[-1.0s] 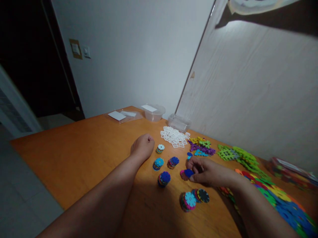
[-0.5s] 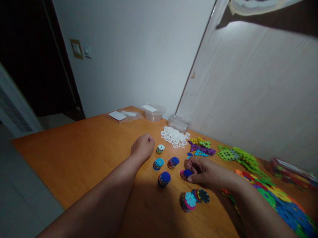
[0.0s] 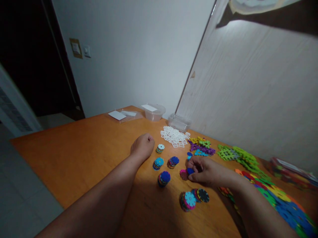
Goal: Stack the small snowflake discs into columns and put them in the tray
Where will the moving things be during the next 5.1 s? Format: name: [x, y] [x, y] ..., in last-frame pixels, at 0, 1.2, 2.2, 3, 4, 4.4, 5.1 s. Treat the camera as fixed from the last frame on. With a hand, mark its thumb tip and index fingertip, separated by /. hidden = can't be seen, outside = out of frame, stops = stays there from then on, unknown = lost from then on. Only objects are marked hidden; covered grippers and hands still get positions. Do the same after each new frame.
dark blue snowflake disc: [190, 171] [184, 174] [184, 174] hidden hidden hidden hidden
light blue snowflake disc: hidden [191, 161] [187, 172] [184, 173] hidden hidden hidden
yellow snowflake disc: hidden [195, 159] hidden [197, 159] [185, 173] stops
light blue snowflake disc: hidden hidden hidden [191, 160] [191, 160] [191, 159] [186, 171]
right hand: [190, 179]/[193, 174] [196, 161]/[198, 161] [187, 165]/[191, 172] [197, 161]/[201, 163] [195, 157]/[198, 161] [192, 161]/[189, 156] [187, 165]/[191, 169]

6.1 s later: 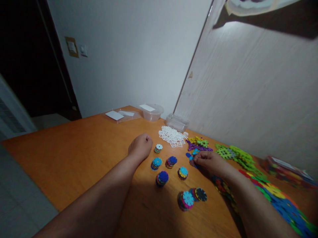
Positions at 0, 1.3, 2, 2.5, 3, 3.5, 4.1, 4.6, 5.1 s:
brown snowflake disc: [193, 163] [184, 170] [182, 172] [182, 172] [182, 172] [182, 172] [182, 172] [182, 172] hidden
dark blue snowflake disc: hidden hidden [195, 164] [191, 169] [183, 172] stops
light blue snowflake disc: [191, 158] [191, 158] [191, 158] [191, 158] [191, 158] [192, 159] [193, 161] [187, 168] [184, 171]
right hand: [194, 160]/[195, 164] [185, 179]/[186, 174] [196, 167]/[201, 167] [190, 166]/[194, 166] [194, 160]/[196, 160] [194, 161]/[196, 161] [193, 162]/[197, 162] [186, 165]/[190, 168] [184, 175]/[186, 173]

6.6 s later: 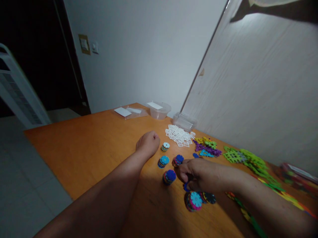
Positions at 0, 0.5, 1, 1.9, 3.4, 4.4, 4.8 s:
dark blue snowflake disc: [186, 187] [196, 167] [191, 170] [190, 172] hidden hidden hidden
yellow snowflake disc: hidden hidden hidden hidden [200, 162] [194, 168] [192, 170]
right hand: [194, 188]/[191, 185] [196, 165]/[201, 166] [188, 175]/[194, 173] [210, 156]/[208, 157] [203, 164]/[205, 165] unknown

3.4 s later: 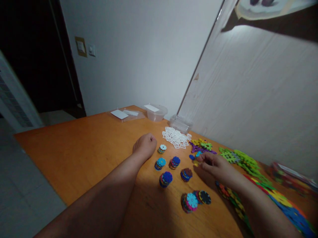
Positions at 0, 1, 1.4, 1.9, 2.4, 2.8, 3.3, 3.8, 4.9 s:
yellow snowflake disc: [196, 164] [191, 169] [189, 172] [189, 172] [189, 172] hidden hidden hidden hidden
dark blue snowflake disc: [192, 157] [192, 157] [192, 157] [192, 162] [192, 164] [190, 170] [188, 172] stops

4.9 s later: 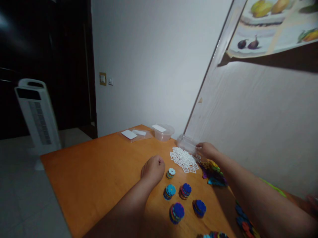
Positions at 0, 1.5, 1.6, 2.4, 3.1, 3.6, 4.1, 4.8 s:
clear rectangular plastic tray: [190, 145] [192, 143] [193, 141] [242, 180] outside outside outside outside
left hand: [161, 162]/[162, 166] [161, 163]/[162, 166] [161, 162]/[162, 166] [160, 160]/[160, 163] [155, 160]/[156, 163] [138, 165]/[139, 169] stops
right hand: [196, 148]/[196, 148] [204, 141]/[204, 141] [206, 140]/[206, 140] [291, 210]/[282, 197] unknown

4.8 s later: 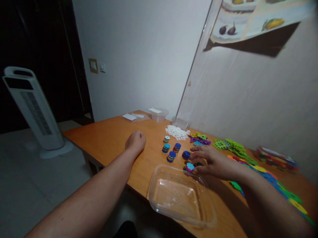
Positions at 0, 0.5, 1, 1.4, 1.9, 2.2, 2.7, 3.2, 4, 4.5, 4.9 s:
light blue snowflake disc: [190, 166] [190, 166] [191, 166] [183, 173] [162, 185] stops
magenta snowflake disc: hidden hidden hidden hidden hidden [187, 167] [187, 167] [190, 168] [181, 170] [161, 184] [161, 185]
right hand: [196, 169]/[190, 161] [193, 172]/[189, 165] [193, 170]/[190, 166] [187, 180]/[185, 176] [171, 189]/[170, 190] [172, 192]/[177, 200] [190, 163]/[186, 162] [190, 170]/[190, 168] [183, 174]/[183, 175] [168, 185]/[169, 190] [171, 189]/[171, 197]

